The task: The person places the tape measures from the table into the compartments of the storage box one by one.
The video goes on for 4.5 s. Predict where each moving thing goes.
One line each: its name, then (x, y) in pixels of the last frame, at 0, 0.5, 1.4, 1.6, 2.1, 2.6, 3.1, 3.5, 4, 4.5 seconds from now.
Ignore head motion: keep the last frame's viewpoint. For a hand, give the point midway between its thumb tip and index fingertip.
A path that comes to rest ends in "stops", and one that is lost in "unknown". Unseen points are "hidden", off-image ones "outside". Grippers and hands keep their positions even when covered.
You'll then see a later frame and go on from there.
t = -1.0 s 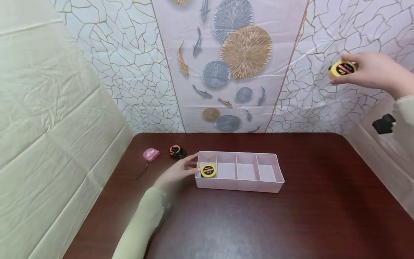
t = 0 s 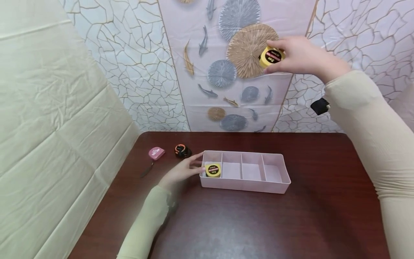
yellow tape measure: (272, 57) (255, 57) (239, 70) (237, 74) (237, 80) (236, 90) (236, 99) (236, 107) (238, 117) (234, 128)
right hand: (269, 56) (253, 57) (236, 70) (234, 74) (233, 81) (233, 90) (234, 99) (235, 107) (235, 117) (232, 128)

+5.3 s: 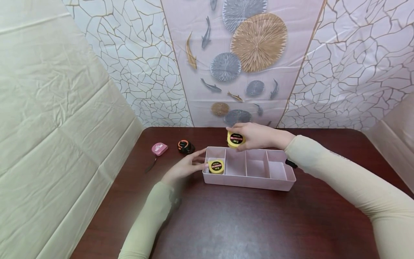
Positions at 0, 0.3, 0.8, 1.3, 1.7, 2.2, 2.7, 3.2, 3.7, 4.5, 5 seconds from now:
yellow tape measure: (235, 139) (235, 143) (234, 150) (234, 155) (234, 156) (235, 159) (235, 160) (234, 162) (236, 169) stops
right hand: (235, 139) (234, 143) (234, 151) (234, 155) (234, 157) (234, 160) (234, 160) (234, 162) (235, 164) (239, 156) (246, 152)

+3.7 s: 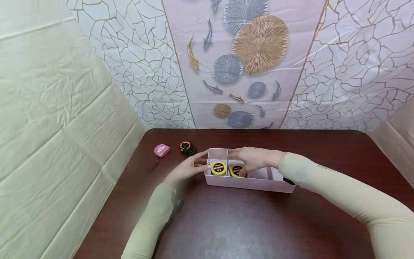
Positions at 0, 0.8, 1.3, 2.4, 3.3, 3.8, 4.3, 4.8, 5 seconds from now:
right hand: (237, 165) (241, 157) (248, 153) (269, 151) (285, 152) (290, 153) (291, 156) (292, 161) (292, 161)

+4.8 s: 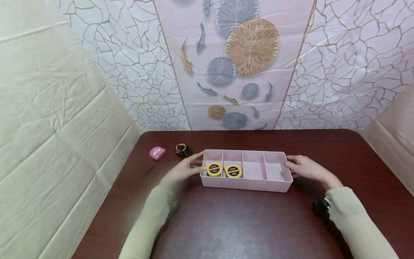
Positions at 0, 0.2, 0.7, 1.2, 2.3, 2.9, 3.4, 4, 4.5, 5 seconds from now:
left hand: (209, 159) (209, 159) (210, 159) (207, 156) (170, 136) (162, 140) (163, 145) (164, 149) stops

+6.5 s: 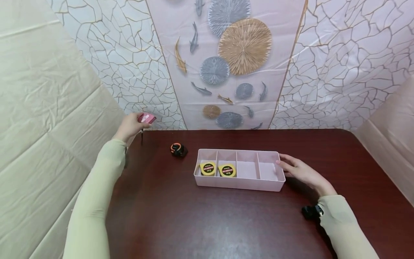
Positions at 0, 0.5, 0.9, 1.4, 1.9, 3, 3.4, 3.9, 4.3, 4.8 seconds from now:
pink tape measure: (148, 119) (145, 100) (146, 93) (159, 94) (178, 92) (220, 82) (233, 84) (251, 87) (260, 102) (264, 119)
left hand: (153, 120) (150, 101) (152, 95) (165, 95) (184, 93) (224, 84) (237, 84) (254, 88) (263, 102) (269, 119)

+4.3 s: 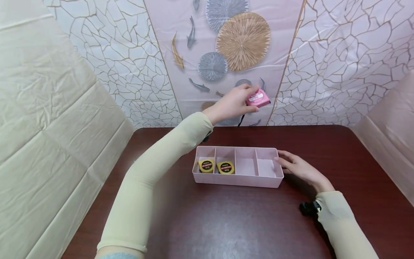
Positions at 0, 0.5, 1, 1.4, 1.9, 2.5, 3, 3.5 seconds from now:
pink tape measure: (258, 99) (262, 116) (262, 127) (260, 137) (258, 144) (253, 149) (250, 152) (250, 155)
left hand: (262, 98) (267, 115) (267, 127) (265, 136) (263, 143) (258, 150) (255, 152) (255, 156)

